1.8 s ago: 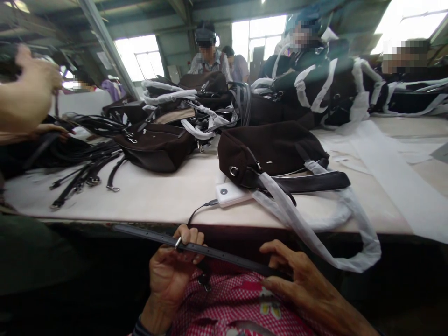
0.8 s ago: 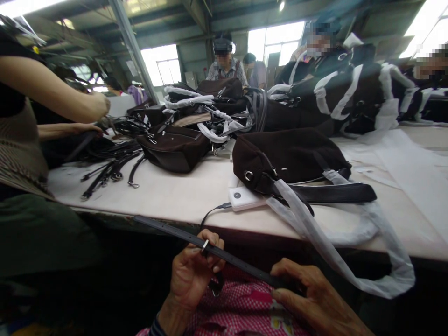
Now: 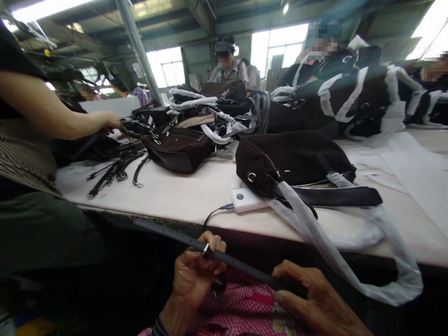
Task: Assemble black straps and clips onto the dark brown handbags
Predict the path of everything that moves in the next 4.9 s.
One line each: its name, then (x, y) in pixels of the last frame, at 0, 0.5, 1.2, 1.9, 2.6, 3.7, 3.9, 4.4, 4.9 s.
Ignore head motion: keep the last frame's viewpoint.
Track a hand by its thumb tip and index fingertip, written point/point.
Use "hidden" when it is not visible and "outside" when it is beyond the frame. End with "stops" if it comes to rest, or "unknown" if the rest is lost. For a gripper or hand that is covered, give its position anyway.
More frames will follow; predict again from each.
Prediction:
left hand: (206, 254)/(209, 253) (204, 254)/(209, 254) (204, 255)/(207, 254) (206, 254)/(206, 253) (197, 252)/(195, 250) (202, 251)/(200, 251) (206, 253)/(204, 253) (210, 256)/(212, 255) (214, 258)/(218, 258)
right hand: (279, 293)/(273, 280) (278, 292)/(273, 283) (278, 292)/(271, 282) (279, 293)/(270, 265) (284, 299)/(272, 261) (270, 285)/(273, 291) (264, 289)/(266, 292) (253, 280)/(259, 290) (245, 274)/(252, 287)

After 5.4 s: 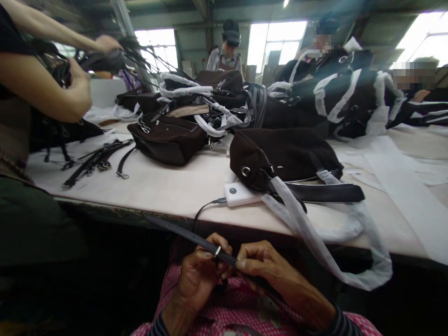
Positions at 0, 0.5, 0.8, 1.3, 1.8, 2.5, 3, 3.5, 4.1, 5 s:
black strap with buckle and clips: (225, 258) (225, 259) (224, 261) (235, 257) (288, 258) (297, 266) (288, 266) (274, 270) (282, 261) (266, 264)
left hand: (214, 256)/(221, 255) (216, 258)/(225, 257) (215, 263)/(223, 260) (231, 261)/(239, 259) (286, 266)/(284, 269) (293, 266)/(293, 276) (283, 266)/(283, 276) (279, 285)/(282, 280) (260, 263)/(257, 255) (255, 266)/(251, 255)
right hand: (237, 264)/(242, 277) (235, 263)/(241, 277) (236, 271)/(241, 278) (257, 259)/(254, 262) unknown

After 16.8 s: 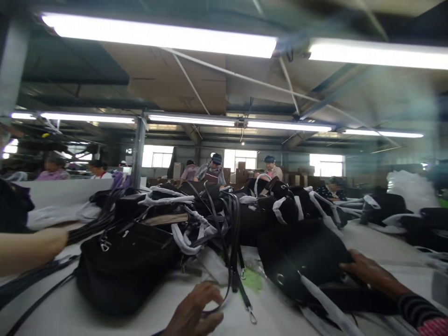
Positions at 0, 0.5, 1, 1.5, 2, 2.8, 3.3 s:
black strap with buckle and clips: (225, 297) (223, 298) (221, 299) (221, 295) (222, 291) (218, 298) (202, 304)

